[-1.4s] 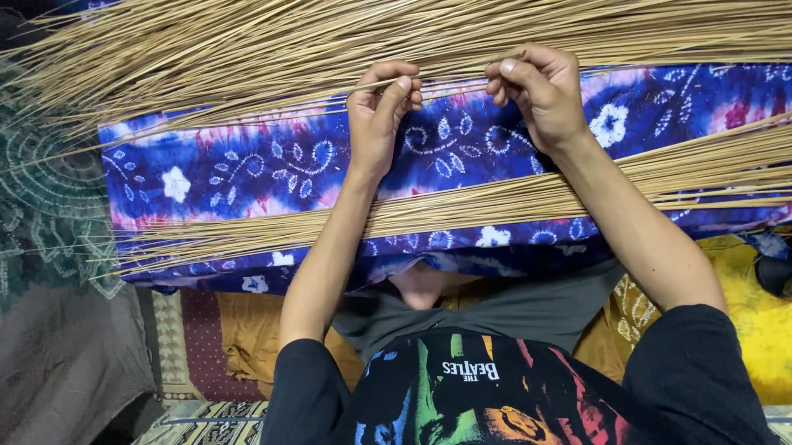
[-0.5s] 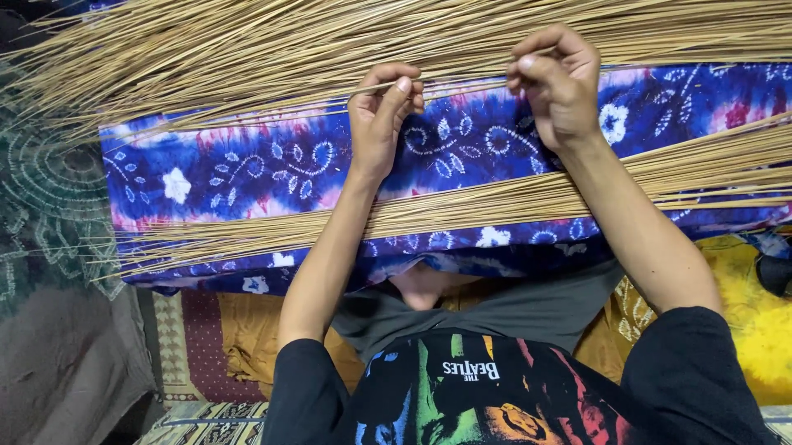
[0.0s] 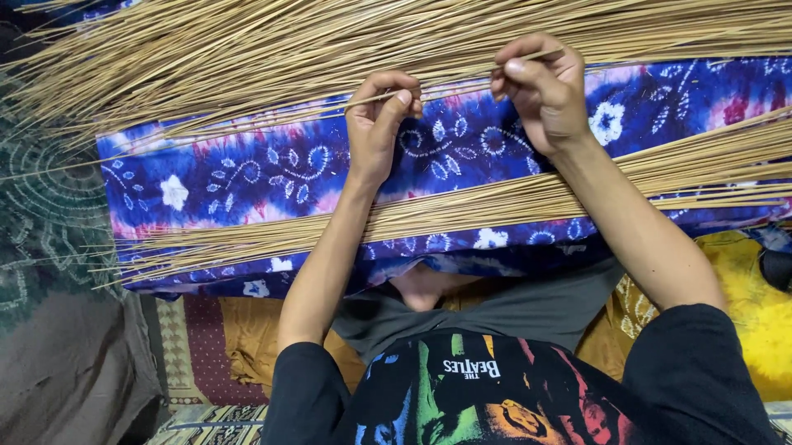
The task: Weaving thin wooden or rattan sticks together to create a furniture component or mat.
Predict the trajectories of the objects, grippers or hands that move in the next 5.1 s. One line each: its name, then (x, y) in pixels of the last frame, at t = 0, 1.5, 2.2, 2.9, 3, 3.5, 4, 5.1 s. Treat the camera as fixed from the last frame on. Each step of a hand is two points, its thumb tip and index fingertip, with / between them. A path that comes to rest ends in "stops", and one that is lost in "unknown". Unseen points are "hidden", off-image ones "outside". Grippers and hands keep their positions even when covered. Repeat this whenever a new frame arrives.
thin rattan stick: (303, 116) (317, 115) (315, 119) (296, 125) (296, 126) (326, 122) (313, 123) (335, 125)
left hand: (410, 96)/(410, 82) (423, 102)/(425, 85) (398, 98)/(399, 88) (399, 97)/(403, 88) (400, 96)/(404, 88) (425, 105)/(429, 91) (413, 100)/(416, 89) (424, 105)/(426, 94)
right hand: (510, 68)/(508, 53) (501, 86)/(502, 70) (518, 67)/(521, 56) (535, 58)/(522, 53) (532, 63)/(519, 57) (480, 99)/(476, 82) (506, 78)/(504, 63) (485, 91)/(483, 79)

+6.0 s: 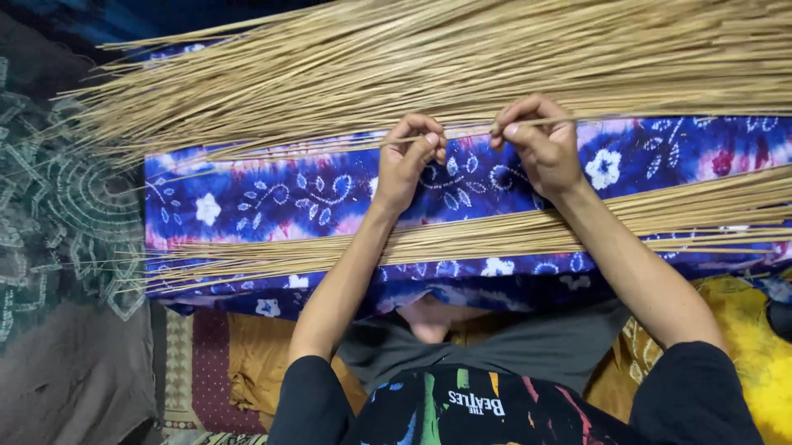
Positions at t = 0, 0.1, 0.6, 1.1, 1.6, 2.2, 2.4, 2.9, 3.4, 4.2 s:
thin rattan stick: (402, 140) (426, 142) (404, 141) (426, 137) (448, 137) (460, 135) (461, 127) (464, 130) stops
left hand: (435, 134)/(439, 126) (443, 139)/(447, 131) (442, 133)/(446, 125) (449, 138)/(449, 130) (452, 140)/(452, 130) (457, 140)/(456, 128) (441, 132)/(442, 122) (449, 136)/(449, 126) (455, 144)/(456, 133) (454, 141)/(453, 130)
right hand: (507, 127)/(505, 119) (489, 140)/(486, 131) (473, 131)/(471, 121) (480, 138)/(480, 126) (478, 138)/(479, 128) (483, 138)/(483, 129) (496, 125)/(499, 116) (489, 130)/(492, 122) (481, 138)/(482, 128) (485, 140)/(489, 127)

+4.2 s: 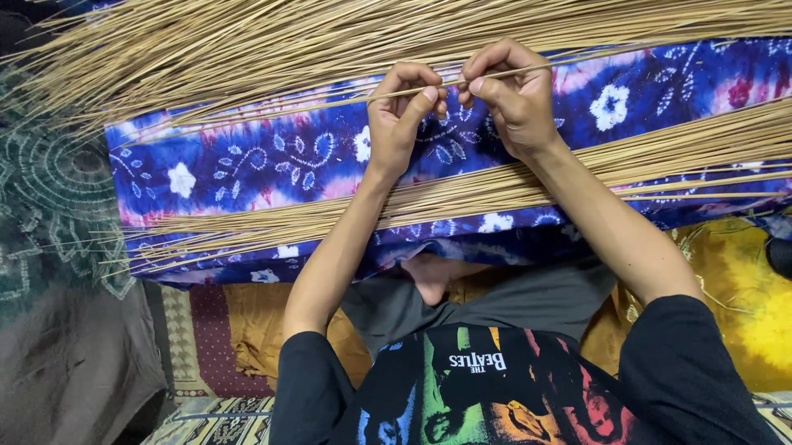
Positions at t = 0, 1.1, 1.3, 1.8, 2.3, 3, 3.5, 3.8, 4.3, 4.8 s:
left hand: (436, 93)/(435, 80) (444, 100)/(440, 87) (442, 97)/(440, 89) (446, 100)/(445, 88) (442, 98)/(440, 90) (449, 100)/(448, 87) (447, 100)/(447, 85) (443, 94)/(447, 87) (448, 99)/(450, 92) (444, 97)/(447, 94)
right hand: (471, 89)/(476, 74) (465, 96)/(471, 88) (463, 98)/(468, 89) (461, 97)/(467, 91) (460, 98)/(463, 89) (467, 96)/(470, 86) stops

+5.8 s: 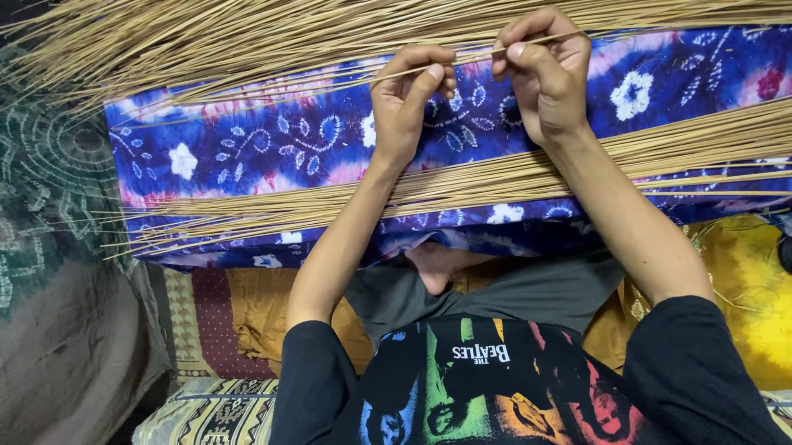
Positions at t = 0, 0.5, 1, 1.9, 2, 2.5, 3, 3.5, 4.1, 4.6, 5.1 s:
thin rattan stick: (473, 58) (472, 67) (466, 72) (466, 59) (468, 56) (469, 65) (466, 70) (466, 60) (461, 70) (458, 53) (456, 55)
left hand: (441, 71)/(449, 57) (466, 84)/(471, 72) (461, 81)/(466, 79) (445, 75)/(456, 82) (446, 68)/(453, 87) (460, 78)/(466, 67) (460, 82)/(462, 75) (448, 72)/(458, 84) (451, 80)/(456, 75) (424, 59)/(431, 52) (425, 60)/(436, 50)
right hand: (513, 51)/(515, 40) (485, 72)/(490, 62) (473, 79)/(478, 72) (489, 63)/(494, 53) (497, 57)/(497, 45) (482, 69)/(485, 60) (475, 74)/(475, 67) (483, 64)/(484, 57) (472, 75)/(472, 65) (512, 47)/(506, 39) (507, 45)/(507, 35)

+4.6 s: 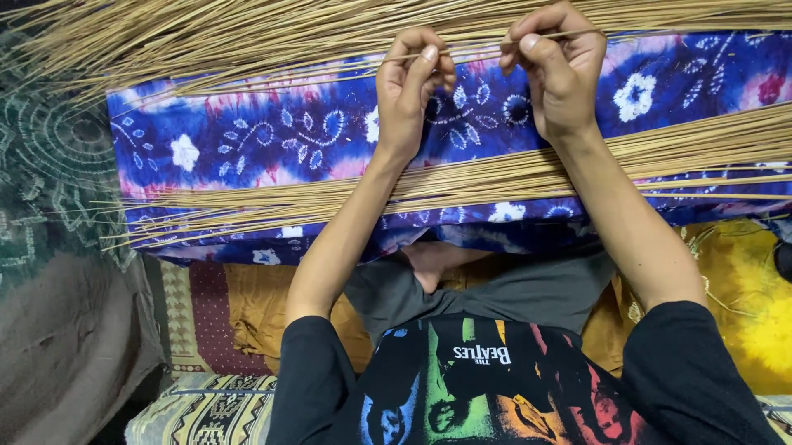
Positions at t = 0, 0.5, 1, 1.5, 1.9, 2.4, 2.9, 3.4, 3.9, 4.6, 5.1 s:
left hand: (436, 52)/(443, 45) (437, 52)/(448, 43) (428, 48)/(445, 41) (444, 53)/(458, 45) (426, 51)/(441, 43) (427, 48)/(444, 43) (403, 44)/(428, 39) (327, 51)/(366, 31) (402, 55)/(408, 46) (407, 48)/(413, 41) (435, 61)/(437, 43)
right hand: (526, 42)/(520, 33) (520, 40)/(521, 29) (530, 32)/(533, 21) (514, 41)/(516, 31) (539, 35)/(531, 27) (541, 31)/(535, 22) (535, 33)/(531, 22) (536, 33)/(532, 25) (516, 39)/(519, 26) (530, 23)/(530, 19) (507, 40)/(508, 33)

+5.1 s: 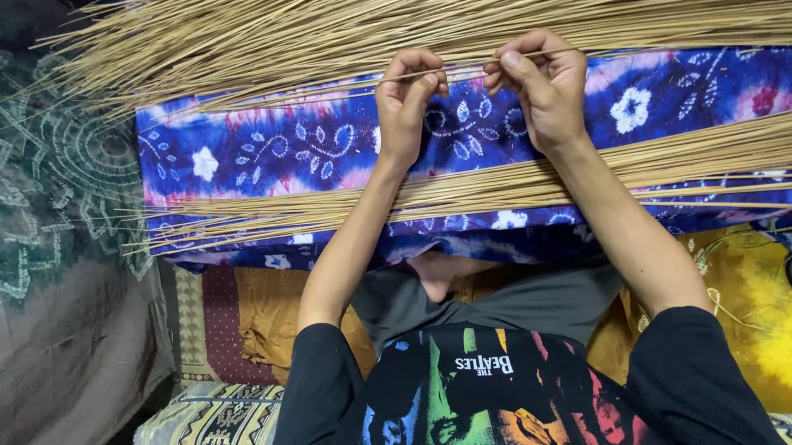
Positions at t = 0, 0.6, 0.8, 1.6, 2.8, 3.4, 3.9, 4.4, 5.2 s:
thin rattan stick: (464, 66) (457, 70) (457, 68) (459, 64) (456, 66) (458, 65) (459, 49) (445, 59) (445, 71)
left hand: (437, 79)/(438, 63) (427, 77)/(423, 60) (428, 76)/(423, 61) (434, 74)/(432, 63) (414, 63)/(419, 57) (420, 66)/(413, 49) (412, 60)/(413, 48) (372, 76)/(375, 66) (422, 80)/(424, 73)
right hand: (505, 58)/(505, 52) (489, 68)/(490, 62) (490, 68)/(491, 60) (496, 59)/(499, 55) (498, 59)/(501, 55) (501, 57)/(504, 52) (543, 30)/(541, 29) (542, 34)/(537, 34) (511, 57)/(507, 51)

